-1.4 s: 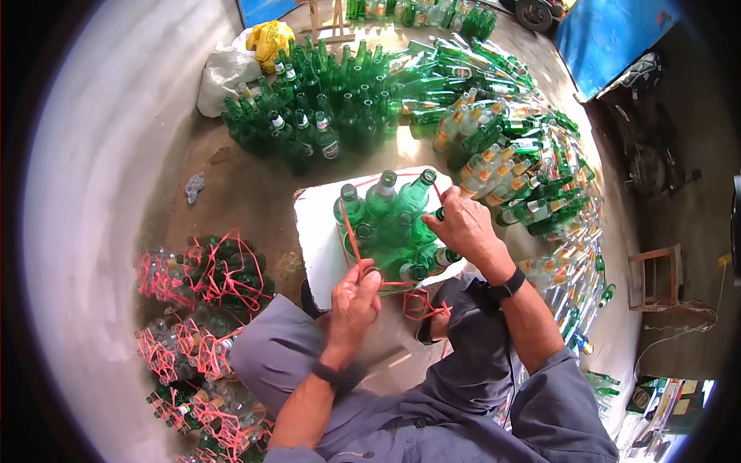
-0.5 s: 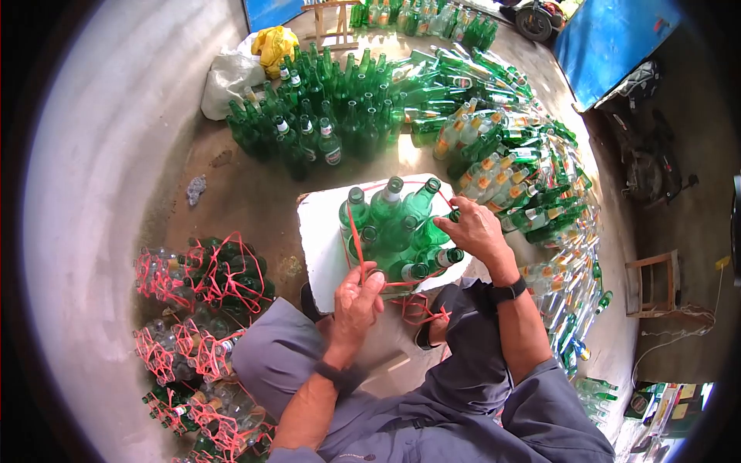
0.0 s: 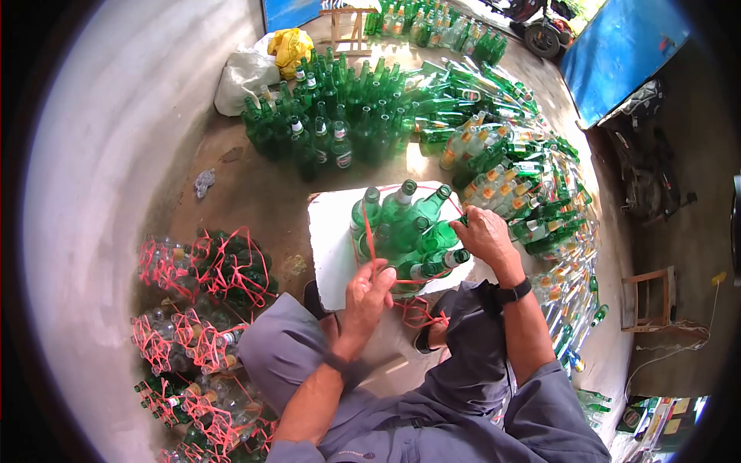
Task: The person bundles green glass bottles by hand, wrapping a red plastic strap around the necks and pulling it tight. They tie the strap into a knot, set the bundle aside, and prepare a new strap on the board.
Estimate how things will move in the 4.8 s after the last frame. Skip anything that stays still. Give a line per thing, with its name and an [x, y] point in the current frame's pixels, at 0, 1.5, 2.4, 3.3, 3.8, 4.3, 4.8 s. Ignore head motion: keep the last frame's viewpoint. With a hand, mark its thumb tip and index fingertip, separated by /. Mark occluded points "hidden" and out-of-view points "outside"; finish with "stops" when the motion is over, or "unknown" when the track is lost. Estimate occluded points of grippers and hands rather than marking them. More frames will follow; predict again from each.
bundle of green glass bottles: [405, 237] [383, 240] [392, 240] [398, 238] [404, 237] [421, 240] [425, 244]
red plastic strap: [373, 255] [373, 267] [371, 277] [375, 267] [374, 267] [395, 279] [397, 284]
right hand: [452, 225]/[471, 224] [368, 232]/[393, 240] [352, 241]/[376, 244] [419, 233]/[437, 233] [428, 233]/[435, 227] [448, 259]/[461, 232] [512, 330]/[520, 324]

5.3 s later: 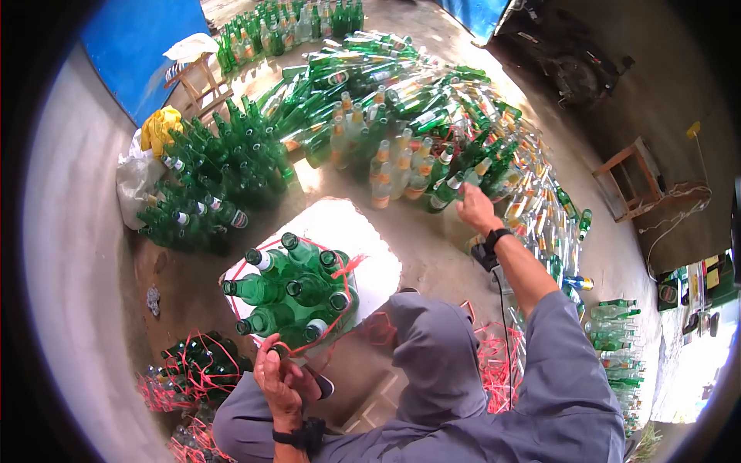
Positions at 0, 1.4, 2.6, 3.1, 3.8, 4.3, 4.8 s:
bundle of green glass bottles: [292, 292] [279, 313] [270, 319] [272, 319] [274, 320] [271, 324] [269, 325]
green bottle with white label: [446, 192] [413, 207] [244, 335] [234, 322] [242, 321] [250, 317] [251, 324]
right hand: [458, 205]/[465, 185] [466, 196]/[485, 189] [235, 342]/[263, 328] [219, 310]/[234, 299] [223, 314]/[227, 293] [234, 308]/[241, 285] [233, 326]/[248, 311]

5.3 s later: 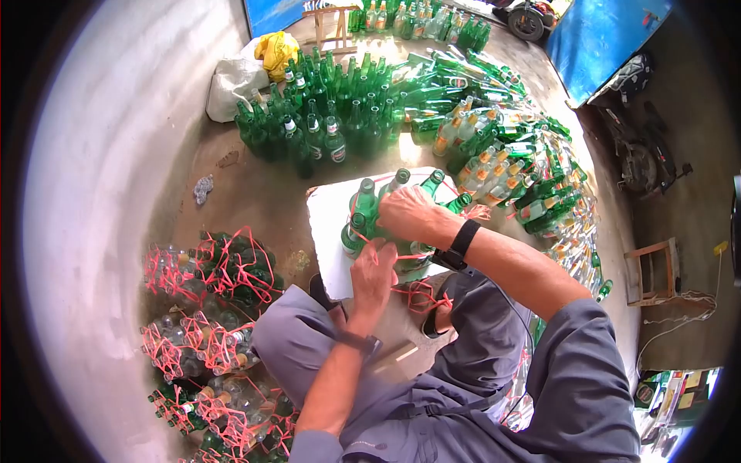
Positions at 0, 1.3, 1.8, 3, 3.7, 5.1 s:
red plastic strap: [395, 256] [377, 272] [375, 277] [404, 260] [411, 263] [417, 256]
green bottle with white label: [382, 222] [392, 227] [395, 226] stops
left hand: [389, 245]/[393, 249] [403, 286]/[388, 277] [396, 297]/[384, 291] [398, 257]/[394, 241] stops
right hand: [382, 226]/[398, 216] [385, 274]/[388, 275] [377, 283]/[377, 285] [403, 260]/[395, 263] [417, 270]/[413, 272] [435, 245]/[442, 244]

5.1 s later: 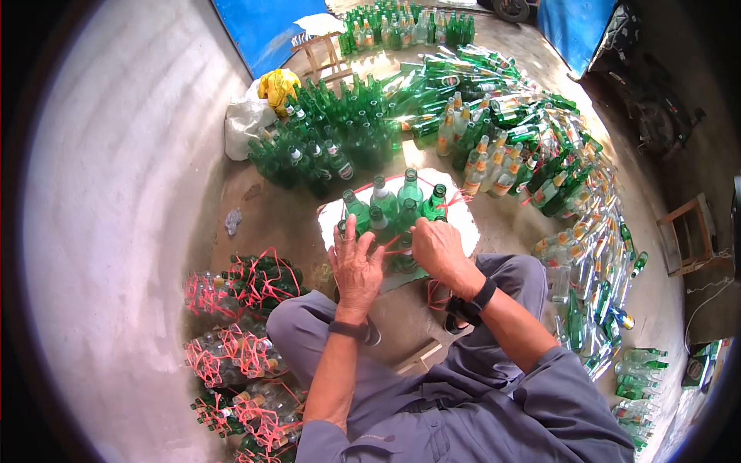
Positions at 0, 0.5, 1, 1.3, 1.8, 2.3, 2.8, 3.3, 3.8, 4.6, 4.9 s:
red plastic strap: [399, 250] [417, 237] [419, 242] [422, 241] [422, 239] [418, 243] [425, 238] [423, 242] [419, 242] [409, 234] [406, 233]
left hand: [383, 251]/[373, 239] [410, 246]/[415, 233] [410, 245]/[414, 235] [411, 243]/[415, 234] [420, 241]/[423, 215] [426, 245]/[431, 215] [429, 244]/[437, 214] [430, 240]/[438, 213] [422, 239]/[418, 221] [373, 221]/[373, 215] [369, 207]/[369, 204]
right hand: [415, 238]/[423, 236] [415, 236]/[423, 244] [424, 246]/[430, 250] [427, 248]/[425, 250] [419, 244]/[420, 247] [414, 237]/[416, 249] [412, 243]/[417, 257] [418, 246]/[426, 263] [422, 250]/[428, 259] stops

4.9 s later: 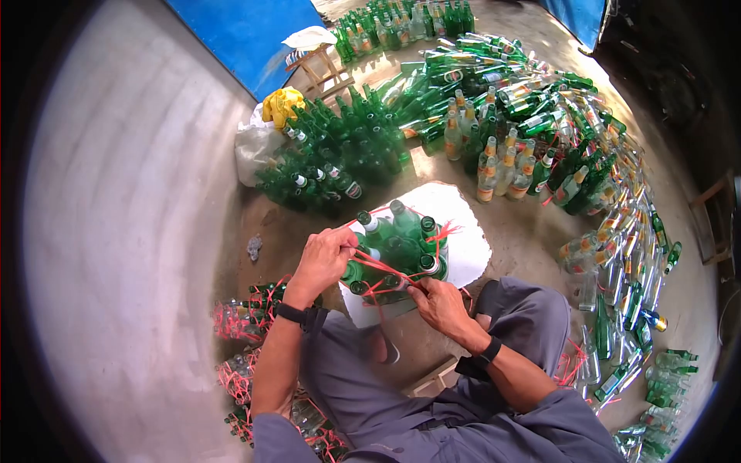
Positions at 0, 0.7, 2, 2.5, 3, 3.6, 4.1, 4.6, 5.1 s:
red plastic strap: [394, 272] [403, 274] [419, 282] [403, 285] [410, 273] [416, 273] [404, 270] [400, 283] [393, 282]
left hand: [351, 250]/[350, 247] [348, 242]/[360, 240] [401, 291]/[389, 269] [422, 312]/[427, 301] [426, 312]/[428, 300] [432, 308]/[431, 299] [425, 306]/[425, 297] [422, 312]/[424, 306] [417, 320]/[424, 311]
right hand: [412, 290]/[417, 291] [427, 282]/[433, 296] [442, 293]/[445, 303] [442, 310]/[441, 323] [421, 314]/[421, 309] [414, 324]/[417, 319] [413, 312]/[417, 307] [430, 290]/[428, 294] [402, 283]/[399, 293]

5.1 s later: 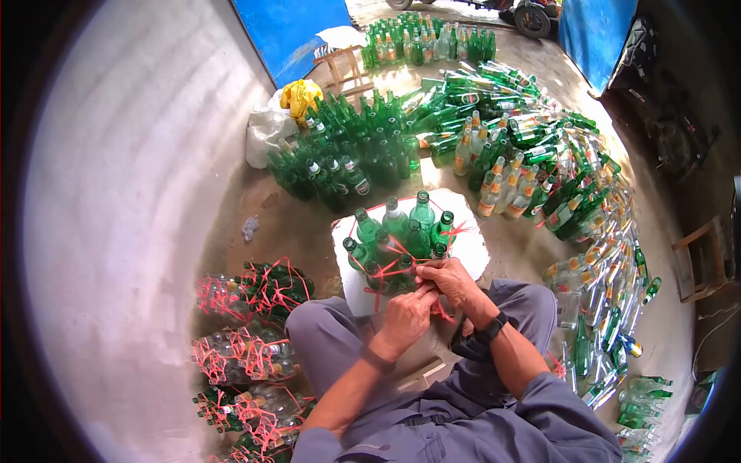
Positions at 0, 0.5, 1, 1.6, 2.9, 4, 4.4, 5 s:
bundle of green glass bottles: [397, 243] [400, 239] [400, 238] [399, 239] [405, 238] [410, 234] [412, 230] [423, 236]
red plastic strap: [411, 264] [425, 262] [426, 260] [423, 262] [447, 238] [445, 235] [444, 237] [431, 236]
left hand: [429, 302]/[437, 294] [414, 261]/[413, 250] [413, 262]/[411, 253] [412, 264]/[409, 249] [437, 260]/[434, 239] [448, 257]/[446, 223] [441, 253]/[437, 230] [404, 228]/[406, 219]
right hand: [420, 266]/[414, 276] [421, 264]/[421, 271] [428, 267]/[424, 271] [430, 267]/[431, 274] [452, 241]/[448, 242] [440, 241]/[450, 243] [447, 249]/[452, 248] [458, 246]/[448, 238]

